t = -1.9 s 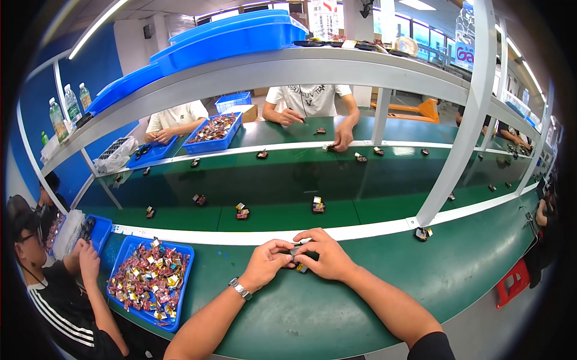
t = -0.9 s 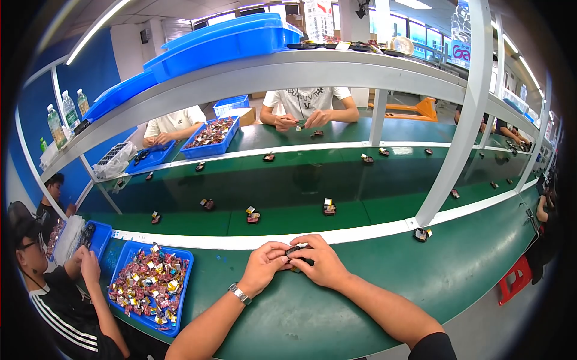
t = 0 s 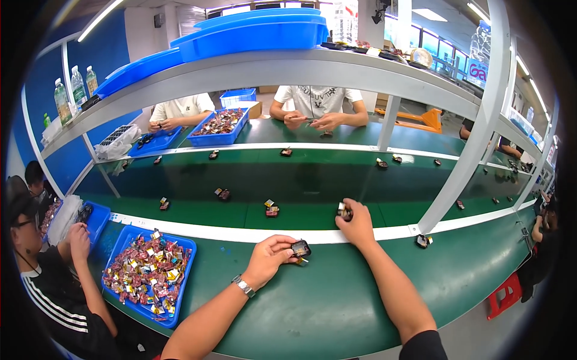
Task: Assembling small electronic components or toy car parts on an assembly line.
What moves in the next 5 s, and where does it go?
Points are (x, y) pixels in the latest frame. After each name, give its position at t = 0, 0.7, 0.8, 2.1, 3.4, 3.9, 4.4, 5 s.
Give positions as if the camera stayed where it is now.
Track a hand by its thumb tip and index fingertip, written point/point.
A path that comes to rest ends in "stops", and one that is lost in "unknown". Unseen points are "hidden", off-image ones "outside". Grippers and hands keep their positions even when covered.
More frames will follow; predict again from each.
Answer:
black casing with red circuit board: (300, 249) (301, 250) (301, 249) (297, 252) (299, 253) (308, 251) (307, 237) (356, 205)
black casing with red circuit board: (345, 212) (326, 286) stops
black casing with red circuit board: (271, 210) (271, 210) (271, 210) (271, 210) (271, 210) (271, 210) (271, 210) (332, 208)
right hand: (341, 220)/(346, 203) (303, 261)/(302, 250) (303, 261)/(302, 250) (311, 260)/(306, 253) (308, 256)/(304, 250) (300, 266)/(301, 247) (307, 246)/(308, 229) (327, 215)/(341, 204)

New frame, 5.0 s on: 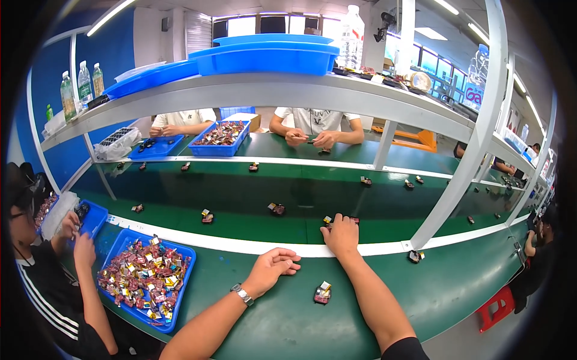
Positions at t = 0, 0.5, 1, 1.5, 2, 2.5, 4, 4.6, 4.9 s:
black casing with red circuit board: (352, 221) (418, 218) stops
black casing with red circuit board: (330, 223) (298, 274) (301, 268) (301, 268) (301, 269) (302, 267) (309, 263) stops
left hand: (289, 262)/(294, 256) (289, 260)/(300, 261) (293, 266)/(300, 258) (292, 267)/(296, 259) (291, 270)/(295, 261) (295, 272)/(298, 261) (289, 267)/(290, 260) stops
right hand: (323, 230)/(336, 220) (303, 280)/(296, 254) (300, 271)/(301, 261) (302, 272)/(303, 266) (304, 277)/(305, 273) (303, 272)/(304, 268) (297, 276)/(294, 268) stops

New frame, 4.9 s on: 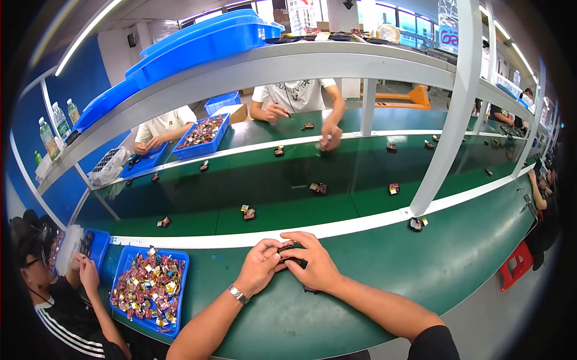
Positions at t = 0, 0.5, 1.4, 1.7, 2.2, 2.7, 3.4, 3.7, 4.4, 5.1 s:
left hand: (278, 254)/(280, 245) (280, 253)/(282, 244) (281, 253)/(283, 245) (280, 253)/(282, 244) (283, 256)/(285, 252) (282, 256)/(284, 255) (283, 256)/(284, 249) (282, 257)/(283, 249) (279, 254)/(282, 247) (278, 252)/(281, 244)

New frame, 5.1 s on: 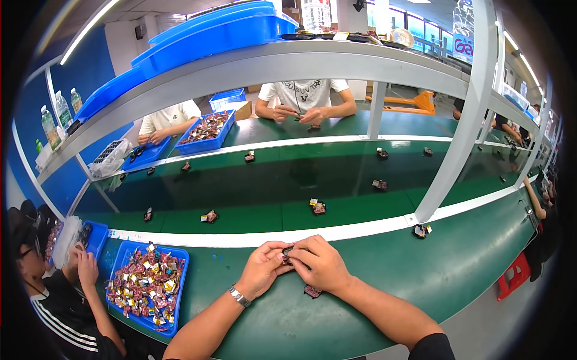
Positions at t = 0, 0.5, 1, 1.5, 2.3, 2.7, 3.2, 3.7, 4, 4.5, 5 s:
black casing with red circuit board: (288, 255) (284, 254) (286, 256) (298, 252) (387, 199) stops
black casing with red circuit board: (380, 184) (380, 184) (380, 184) (380, 184) (408, 178) (384, 182) (318, 264) (316, 293) (313, 301) stops
black casing with red circuit board: (317, 207) (317, 207) (317, 207) (317, 207) (317, 207) (317, 207) (317, 207) (365, 203) (350, 205) (271, 258) (272, 257)
left hand: (282, 254)/(285, 245) (282, 253)/(285, 245) (282, 254)/(286, 245) (282, 253)/(285, 245) (281, 251)/(288, 243) (284, 252)/(290, 246) (294, 266)/(298, 254) (310, 289)/(316, 284) (294, 263)/(301, 259) (280, 249)/(290, 240) (279, 251)/(287, 241)
right hand: (296, 260)/(293, 254) (295, 258)/(294, 254) (295, 256)/(295, 253) (292, 258)/(292, 253) (397, 185)/(404, 174) (381, 194)/(386, 178) (317, 276)/(314, 254) (357, 211)/(371, 198) (346, 214)/(356, 196) (290, 254)/(289, 234) (292, 256)/(289, 247)

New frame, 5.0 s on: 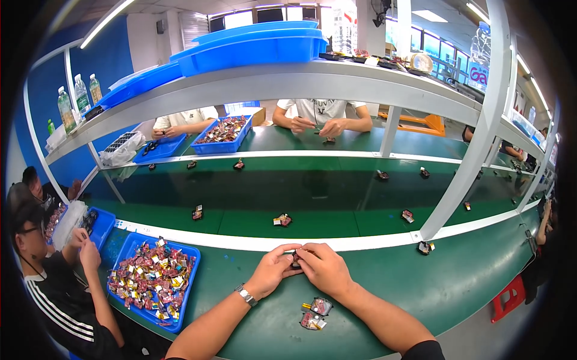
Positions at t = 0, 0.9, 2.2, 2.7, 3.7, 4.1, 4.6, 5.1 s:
right hand: (304, 262)/(302, 254) (303, 264)/(303, 260) (299, 266)/(297, 261) (301, 262)/(296, 260) (298, 265)/(296, 259) (295, 266)/(292, 259) (298, 265)/(295, 260) (303, 262)/(300, 257)

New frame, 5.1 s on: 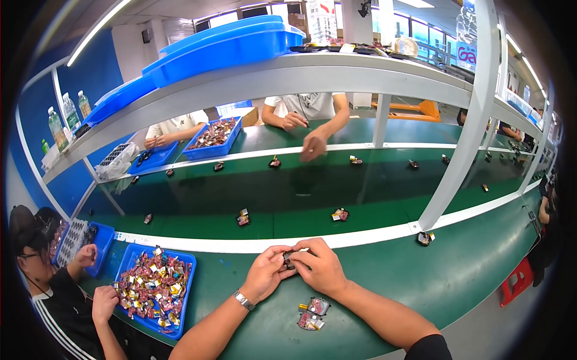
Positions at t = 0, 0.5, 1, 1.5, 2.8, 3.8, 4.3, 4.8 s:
black casing with red circuit board: (289, 259) (284, 260) (285, 260) (285, 260) (324, 217) (328, 220) stops
black casing with red circuit board: (340, 215) (340, 215) (340, 215) (340, 215) (340, 215) (299, 263) (271, 267) (276, 265)
left hand: (282, 255)/(288, 248) (282, 256)/(290, 248) (283, 256)/(290, 248) (283, 255)/(289, 248) (283, 251)/(287, 239) (288, 255)/(300, 253) stops
right hand: (297, 262)/(293, 256) (297, 265)/(292, 256) (297, 263)/(294, 258) (295, 263)/(294, 257) (317, 224)/(320, 212) (326, 260)/(319, 235) (301, 265)/(297, 250) (306, 267)/(302, 261)

